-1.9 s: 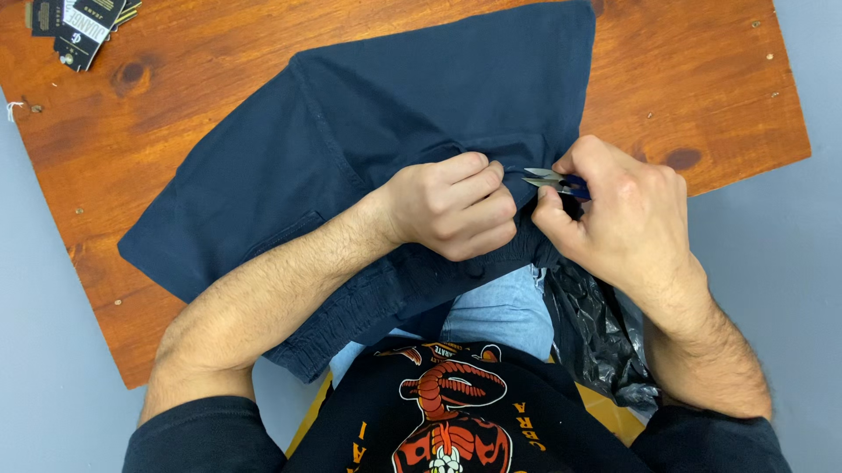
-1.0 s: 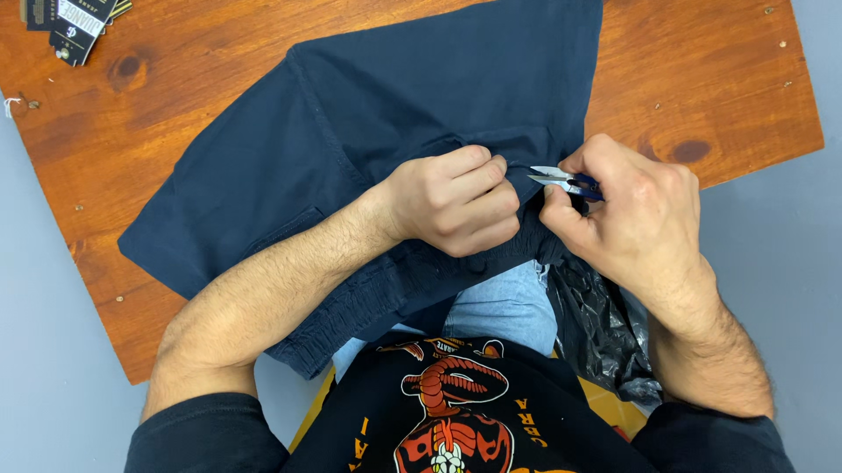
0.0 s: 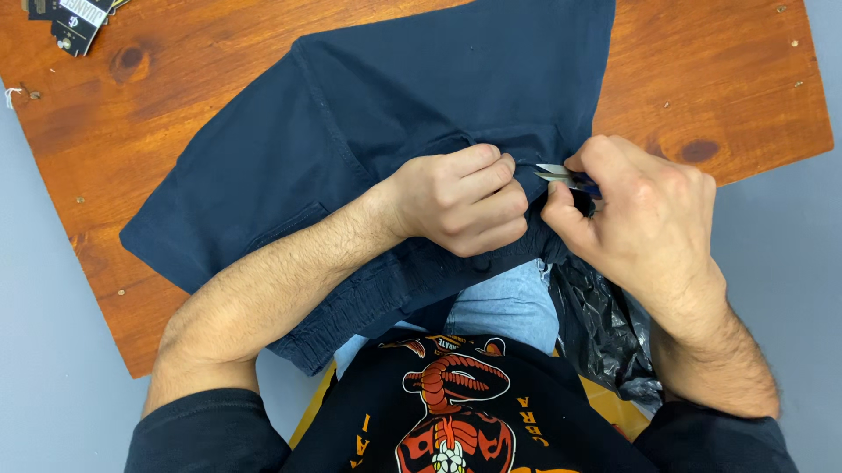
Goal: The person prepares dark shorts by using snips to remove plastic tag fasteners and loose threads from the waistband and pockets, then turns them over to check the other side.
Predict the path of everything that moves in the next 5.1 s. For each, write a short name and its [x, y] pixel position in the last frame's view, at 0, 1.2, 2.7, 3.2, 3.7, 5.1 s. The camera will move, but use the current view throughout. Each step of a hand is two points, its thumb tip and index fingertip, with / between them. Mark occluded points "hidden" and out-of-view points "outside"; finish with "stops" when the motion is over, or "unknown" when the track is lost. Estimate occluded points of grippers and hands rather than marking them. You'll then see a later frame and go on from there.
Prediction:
dark navy cargo pants: [375, 145] [397, 171] [514, 150] [511, 126] [506, 144] [510, 133]
blue-handled thread snips: [571, 179] [585, 230] hidden [765, 211] [619, 304] [530, 294]
left hand: [526, 215]/[497, 219] [396, 348]/[369, 272] [190, 220]/[190, 226] [222, 213]/[253, 208] [437, 292]/[438, 272] [515, 255]/[445, 273]
right hand: [566, 186]/[587, 180] [530, 274]/[557, 210] unknown

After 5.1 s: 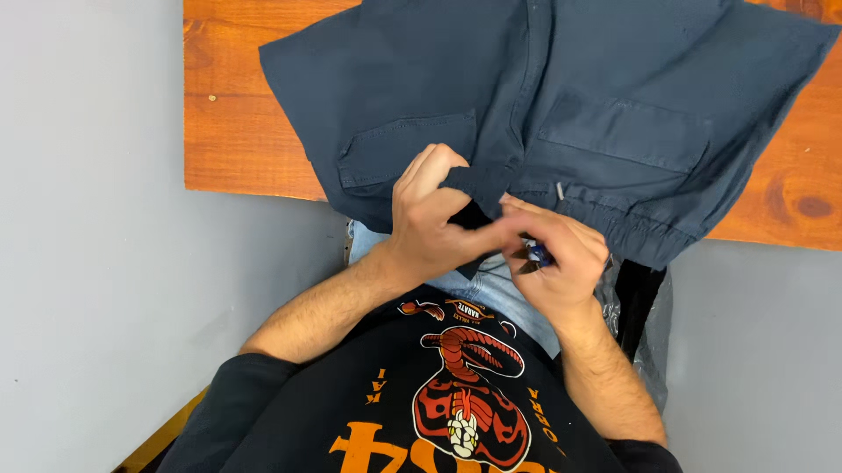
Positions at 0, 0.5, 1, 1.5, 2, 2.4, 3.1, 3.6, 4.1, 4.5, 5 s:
dark navy cargo pants: [520, 112] [500, 109] [504, 101] [514, 104] [518, 103] [518, 109] [515, 108] [519, 113] [522, 112] [523, 113] [527, 102]
blue-handled thread snips: [534, 255] [560, 210] [562, 194] [538, 202] [544, 207] [556, 227] [582, 218] [512, 248] [553, 217] [547, 203] [565, 212]
left hand: [520, 208]/[462, 227] [478, 187]/[448, 232] [464, 189]/[445, 231] [463, 199]/[455, 241] [463, 204]/[458, 242] [496, 203]/[464, 235] [468, 169]/[504, 182] [489, 172]/[482, 187] [507, 185]/[484, 208] [505, 191]/[497, 207] [511, 193]/[497, 211]
right hand: [501, 226]/[505, 223] [505, 191]/[508, 169] [521, 179]/[520, 175] [538, 216]/[525, 215] [540, 218]/[533, 226] [519, 226]/[535, 224] [543, 185]/[548, 182] [517, 217]/[498, 221] [515, 188]/[519, 169] [514, 183]/[512, 175] [545, 208]/[543, 191]

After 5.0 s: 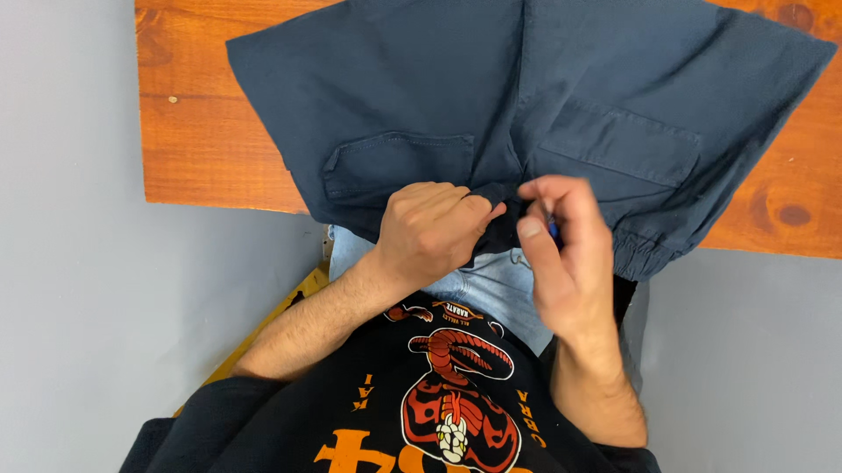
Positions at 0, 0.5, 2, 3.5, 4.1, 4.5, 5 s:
dark navy cargo pants: [510, 116] [498, 130] [479, 120] [446, 130] [435, 142] [453, 146] [496, 81]
blue-handled thread snips: [550, 223] [507, 217] [574, 271] [560, 278] [544, 236] [601, 235] [779, 14]
left hand: [496, 206]/[482, 223] [478, 207]/[475, 228] [462, 237]/[450, 236] [331, 253]/[328, 245] [385, 289]/[392, 277] [394, 301]/[403, 284] [296, 69]/[288, 48]
right hand: [530, 220]/[528, 202] [511, 228]/[500, 233] [525, 273]/[568, 270] [532, 249]/[550, 280] [514, 234]/[527, 250] [562, 230]/[585, 251] [668, 8]/[731, 52]

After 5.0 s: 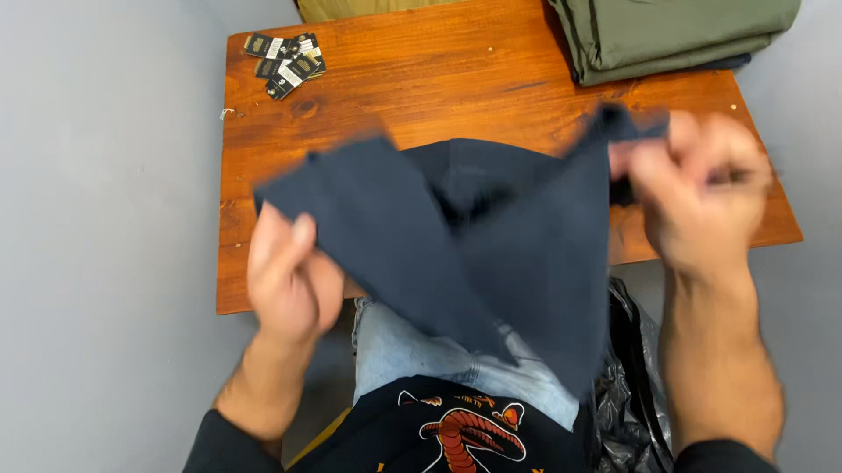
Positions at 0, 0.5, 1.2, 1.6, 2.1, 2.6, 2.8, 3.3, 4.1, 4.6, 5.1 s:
dark navy cargo pants: [480, 230] [476, 163] [487, 160] [469, 160] [463, 156] [466, 137] [458, 151] [472, 146] [486, 145] [474, 142] [481, 132]
blue-handled thread snips: [728, 176] hidden hidden [506, 211] [512, 222] [544, 182] [523, 154] [519, 147] [524, 147] [524, 180] [493, 192]
left hand: [314, 228]/[308, 211] [358, 168]/[341, 147] [461, 229]/[464, 209] [451, 208]/[442, 203] [391, 189]/[390, 188] [357, 158]/[390, 153] [375, 195]/[418, 175] [390, 195]/[424, 169] [473, 222]/[459, 201] [452, 196]/[443, 192] [446, 213]/[435, 220]
right hand: [631, 160]/[690, 201] [592, 93]/[618, 121] [538, 165]/[549, 189] [462, 227]/[484, 201] [499, 227]/[504, 208] [530, 185]/[540, 180] [516, 183]/[515, 168] [515, 186]/[511, 168] [502, 186]/[509, 165] [479, 177]/[493, 169] [469, 192]/[465, 180]

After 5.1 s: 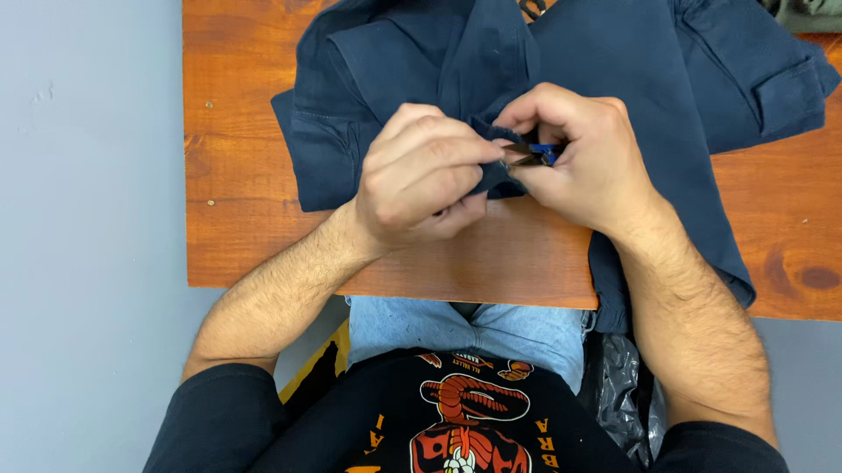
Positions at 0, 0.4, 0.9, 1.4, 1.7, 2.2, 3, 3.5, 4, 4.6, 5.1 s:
dark navy cargo pants: [533, 79] [554, 75] [523, 78] [527, 81] [532, 93] [529, 77] [524, 118] [517, 127] [511, 110] [508, 123] [489, 117]
blue-handled thread snips: [537, 155] [603, 149] [533, 148] [530, 148] [650, 121] [612, 114] [591, 201] [556, 256] [585, 277] [691, 301] [586, 298]
left hand: [486, 184]/[470, 190] [494, 136]/[489, 171] [471, 143]/[472, 180] [471, 145]/[471, 181] [481, 159]/[464, 163] [457, 86]/[461, 103] [467, 193]/[462, 195] [405, 218]/[432, 226] [418, 234]/[434, 233] [548, 304]/[552, 296] [528, 289]/[536, 251]
right hand: [508, 153]/[505, 139] [585, 156]/[587, 126] [536, 149]/[538, 141] [539, 146]/[541, 143] [591, 137]/[636, 87] [558, 106]/[572, 123] [532, 191]/[533, 199] [551, 232]/[544, 254] [551, 247]/[569, 279] [657, 275]/[674, 294] [515, 300]/[552, 255]

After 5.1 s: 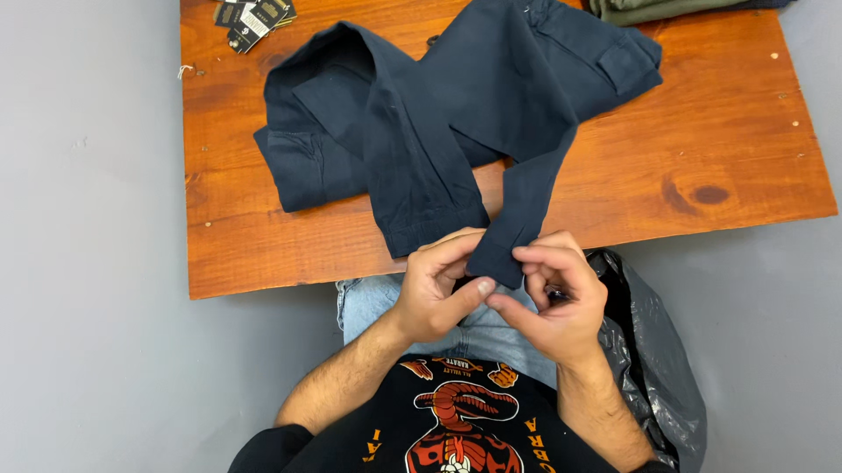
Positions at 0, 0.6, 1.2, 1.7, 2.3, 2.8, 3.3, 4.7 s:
dark navy cargo pants: [454, 125] [448, 121] [454, 133] [457, 141] [449, 142] [444, 141] [445, 141] [474, 145]
blue-handled thread snips: [555, 293] [549, 295] [615, 288] [624, 283] [600, 253] [583, 229] [562, 235] [687, 271]
left hand: [499, 287]/[505, 250] [499, 282]/[507, 253] [416, 243]/[448, 249] [432, 238]/[424, 246] [453, 235]/[464, 238] [430, 203]/[470, 208] [420, 206]/[463, 217] [416, 232]/[392, 189]
right hand: [489, 299]/[521, 254] [492, 305]/[512, 266] [612, 265]/[630, 267] [600, 255]/[618, 261] [565, 273]/[558, 258] [570, 223]/[538, 237] [554, 220]/[538, 246] [663, 252]/[656, 260]

